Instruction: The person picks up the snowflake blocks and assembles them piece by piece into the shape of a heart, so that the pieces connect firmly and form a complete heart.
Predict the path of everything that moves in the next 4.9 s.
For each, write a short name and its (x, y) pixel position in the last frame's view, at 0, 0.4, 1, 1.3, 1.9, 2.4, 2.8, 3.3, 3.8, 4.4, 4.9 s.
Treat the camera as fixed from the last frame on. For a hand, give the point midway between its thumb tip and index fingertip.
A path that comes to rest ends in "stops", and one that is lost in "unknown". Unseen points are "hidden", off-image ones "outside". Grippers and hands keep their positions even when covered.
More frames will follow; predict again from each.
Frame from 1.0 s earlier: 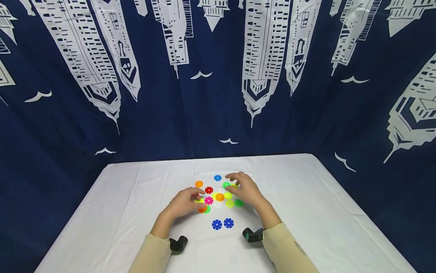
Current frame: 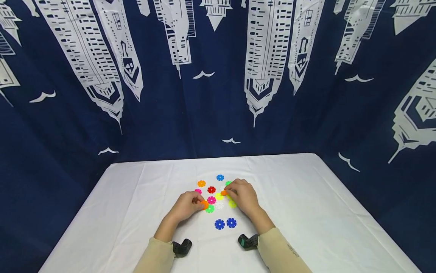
orange snowflake block: (205, 205) (201, 185) (216, 168) (217, 170) (217, 173) (218, 173) (218, 174) (218, 172) (212, 168) stops
orange snowflake block: (223, 193) (225, 180) (232, 164) (231, 166) (227, 170) (227, 173) (227, 173) (227, 171) (222, 167) (223, 168) (224, 169)
left hand: (209, 206) (207, 189) (221, 172) (224, 172) (222, 169) (222, 170) (224, 170) (222, 170) (217, 166) (218, 167) (220, 168)
right hand: (230, 192) (233, 176) (239, 160) (236, 165) (233, 171) (233, 174) (233, 174) (236, 173) (245, 179) (247, 193) (246, 191)

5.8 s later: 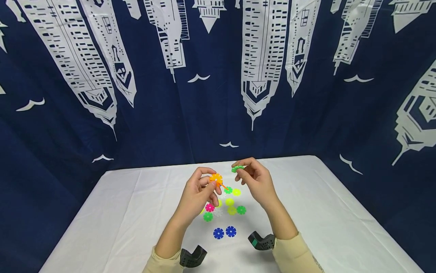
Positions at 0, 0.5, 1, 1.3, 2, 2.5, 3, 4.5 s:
orange snowflake block: (224, 187) (225, 191) (222, 193) (219, 195) (217, 196) (223, 194) (219, 178) (218, 179)
green snowflake block: (237, 168) (231, 176) (227, 178) (225, 179) (222, 181) (226, 179) (208, 168) (203, 180)
right hand: (241, 169) (235, 175) (230, 179) (229, 180) (227, 181) (229, 179) (232, 173) (229, 178)

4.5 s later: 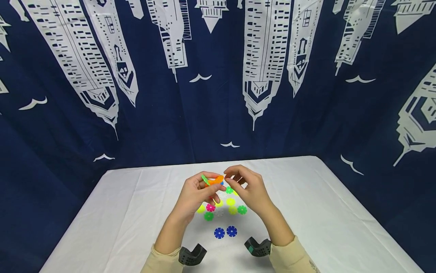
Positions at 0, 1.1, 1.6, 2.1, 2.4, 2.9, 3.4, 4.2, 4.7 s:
white snowflake block: (220, 213) (220, 213) (220, 213) (219, 212) (221, 202) (232, 174) (231, 173) (225, 176) (225, 176)
right hand: (230, 178) (225, 209) (223, 214) (225, 211) (224, 204) (235, 176) (235, 173) (232, 175) (232, 175)

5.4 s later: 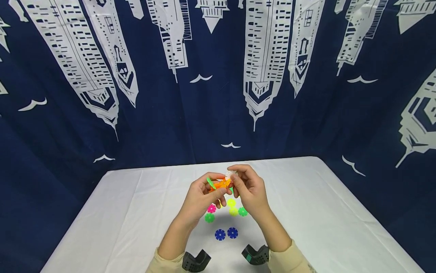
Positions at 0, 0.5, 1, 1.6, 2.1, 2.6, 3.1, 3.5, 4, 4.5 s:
orange snowflake block: (218, 186) (220, 192) (219, 201) (214, 197) (214, 197) (214, 198) (217, 200) (221, 202) stops
orange snowflake block: (226, 184) (226, 188) (222, 193) (216, 191) (216, 190) (214, 187) (216, 191) stops
green snowflake block: (211, 184) (211, 191) hidden hidden hidden (206, 196) (207, 201) (211, 204) stops
white snowflake block: (229, 177) (228, 179) (223, 181) (216, 178) (216, 178) (214, 178) (216, 183) stops
yellow snowflake block: (234, 212) (234, 212) (234, 212) (234, 212) (232, 211) (234, 208) (232, 184) (233, 176) (229, 180) (226, 181)
left hand: (231, 184) (232, 181) (228, 180) (223, 178) (222, 177) (217, 176) (219, 181) stops
right hand: (235, 174) (235, 173) (235, 171) (236, 206) (236, 214) (237, 209) (234, 186) (236, 174) (234, 177) (232, 180)

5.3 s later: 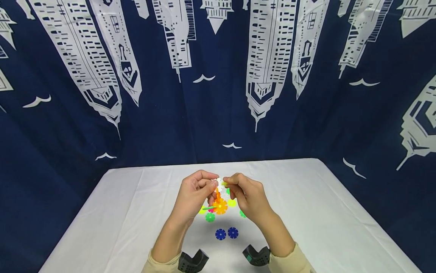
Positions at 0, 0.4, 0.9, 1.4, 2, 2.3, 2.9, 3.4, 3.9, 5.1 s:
orange snowflake block: (220, 206) (220, 207) (220, 206) (219, 204) (214, 202) (215, 199) (211, 192) stops
green snowflake block: (208, 208) (209, 209) (209, 207) (209, 204) (207, 204) (206, 203) (203, 195) (206, 197) stops
white snowflake block: (219, 184) (220, 184) (220, 184) (219, 183) (212, 183) (210, 182) (206, 175) (209, 178) (209, 178) (208, 181)
yellow snowflake block: (227, 184) (226, 185) (224, 183) (228, 182) (223, 183) (220, 180) (217, 173) (220, 176) stops
yellow snowflake block: (220, 204) (220, 204) (220, 204) (220, 204) (220, 204) (220, 204) (220, 204) (220, 204) (220, 204) (231, 177)
right hand: (232, 183) (231, 183) (230, 183) (234, 183) (229, 185) (231, 177) (231, 174) (224, 197) (225, 204) (235, 177)

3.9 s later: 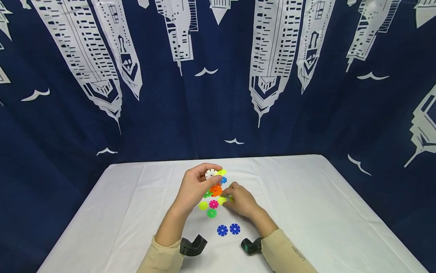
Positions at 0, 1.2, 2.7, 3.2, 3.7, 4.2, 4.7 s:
orange snowflake block: (216, 191) (216, 189) (222, 197) (220, 198) (223, 200) (220, 197) (218, 194)
orange snowflake block: hidden hidden hidden hidden (221, 192) (217, 189) (212, 185)
green snowflake block: (207, 195) (209, 194) (213, 202) (211, 203) (214, 205) (212, 202) (210, 200)
yellow snowflake block: (222, 200) (234, 173) (234, 173) (234, 176) (234, 174) (231, 171) (223, 166)
left hand: (227, 173) (228, 175) (231, 180) (231, 182) (231, 178) (229, 171) (221, 163)
right hand: (227, 201) (237, 174) (237, 172) (235, 175) (237, 170) (241, 166) (240, 174)

